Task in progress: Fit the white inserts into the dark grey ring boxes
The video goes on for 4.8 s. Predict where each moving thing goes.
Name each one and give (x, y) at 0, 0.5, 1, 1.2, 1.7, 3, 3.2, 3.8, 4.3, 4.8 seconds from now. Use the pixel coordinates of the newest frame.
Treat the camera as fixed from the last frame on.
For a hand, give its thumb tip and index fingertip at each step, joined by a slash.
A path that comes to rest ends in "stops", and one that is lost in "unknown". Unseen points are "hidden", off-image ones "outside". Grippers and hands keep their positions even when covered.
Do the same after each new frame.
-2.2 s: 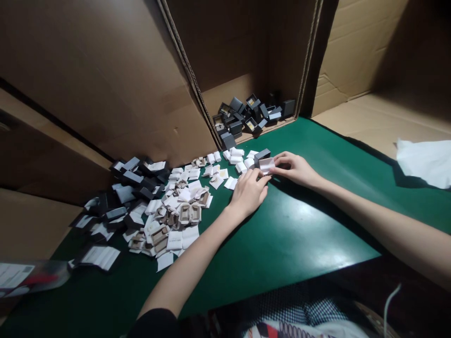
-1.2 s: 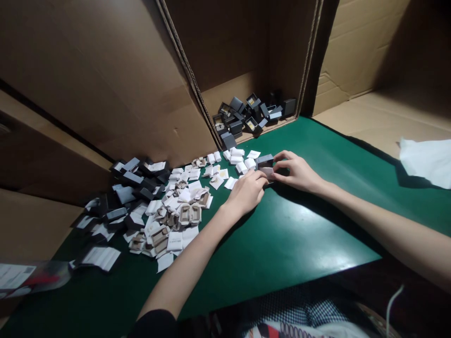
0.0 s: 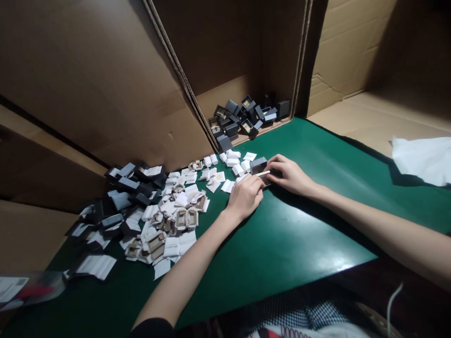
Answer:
white ring cushion insert: (263, 175) (262, 177) (259, 176) (258, 176) (258, 172) (246, 183) (248, 185) (250, 186) (252, 191) (256, 184)
left hand: (259, 189)/(264, 190) (264, 190)/(268, 186) (262, 189)/(265, 188) (261, 190)/(264, 188) (251, 188)/(259, 182) (247, 189)/(247, 175) (252, 192)/(249, 176) (253, 193)/(250, 180) (253, 197)/(251, 182) (256, 192)/(251, 175)
right hand: (267, 175)/(265, 176) (273, 170)/(272, 169) (275, 179)/(261, 183) (273, 180)/(261, 182) (275, 180)/(262, 178) (262, 186)/(256, 176) (261, 187)/(257, 182) (267, 180)/(267, 179) (263, 193)/(254, 184) (264, 189)/(258, 181)

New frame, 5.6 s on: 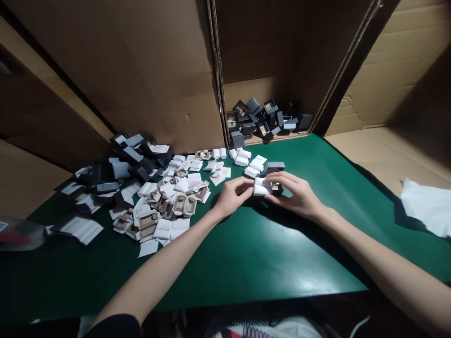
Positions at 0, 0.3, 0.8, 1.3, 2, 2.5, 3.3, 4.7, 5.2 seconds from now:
dark grey ring box: (276, 178) (276, 178) (276, 178) (276, 178) (263, 185) stops
white ring cushion insert: (261, 187) (264, 187) (275, 183) (280, 175) (265, 191) (269, 184) (262, 191) (259, 192) (262, 187)
left hand: (255, 188)/(257, 185) (256, 189)/(257, 187) (259, 198)/(267, 188) (260, 200)/(270, 190) (262, 202)/(259, 169) (261, 201)/(258, 167) (260, 200)/(259, 168) (261, 195)/(258, 194) (262, 193)/(257, 195)
right hand: (268, 196)/(265, 184) (269, 195)/(265, 184) (281, 187)/(276, 182) (284, 180)/(280, 172) (270, 198)/(266, 189) (276, 189)/(266, 182) (266, 196)/(262, 188) (270, 190)/(268, 191) (269, 190)/(269, 191)

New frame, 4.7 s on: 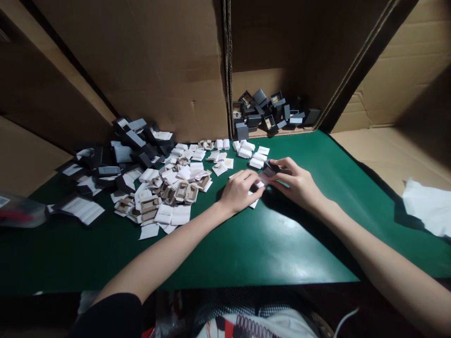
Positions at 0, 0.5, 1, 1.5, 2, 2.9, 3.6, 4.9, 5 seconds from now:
left hand: (262, 187)/(260, 185) (263, 185)/(258, 187) (264, 185)/(258, 187) (264, 186)/(262, 185) (272, 196)/(272, 189) (267, 196)/(273, 189) (265, 196)/(277, 188) (265, 193)/(271, 186) (265, 193)/(271, 186)

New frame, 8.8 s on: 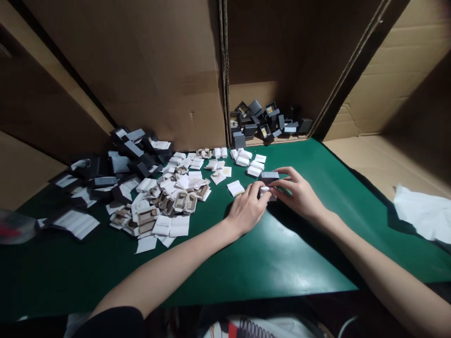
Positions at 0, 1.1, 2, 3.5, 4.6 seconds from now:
left hand: (264, 202)/(269, 196) (265, 202)/(266, 190) (261, 195)/(260, 192) stops

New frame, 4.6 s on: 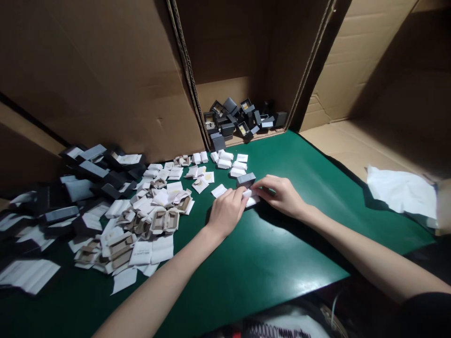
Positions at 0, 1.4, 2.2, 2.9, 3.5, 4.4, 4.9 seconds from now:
left hand: (247, 198)/(245, 193) (244, 193)/(245, 194) (248, 196)/(243, 192) (247, 195)/(244, 194) (239, 194)/(239, 198) (245, 197)/(249, 195) (247, 205)/(249, 197)

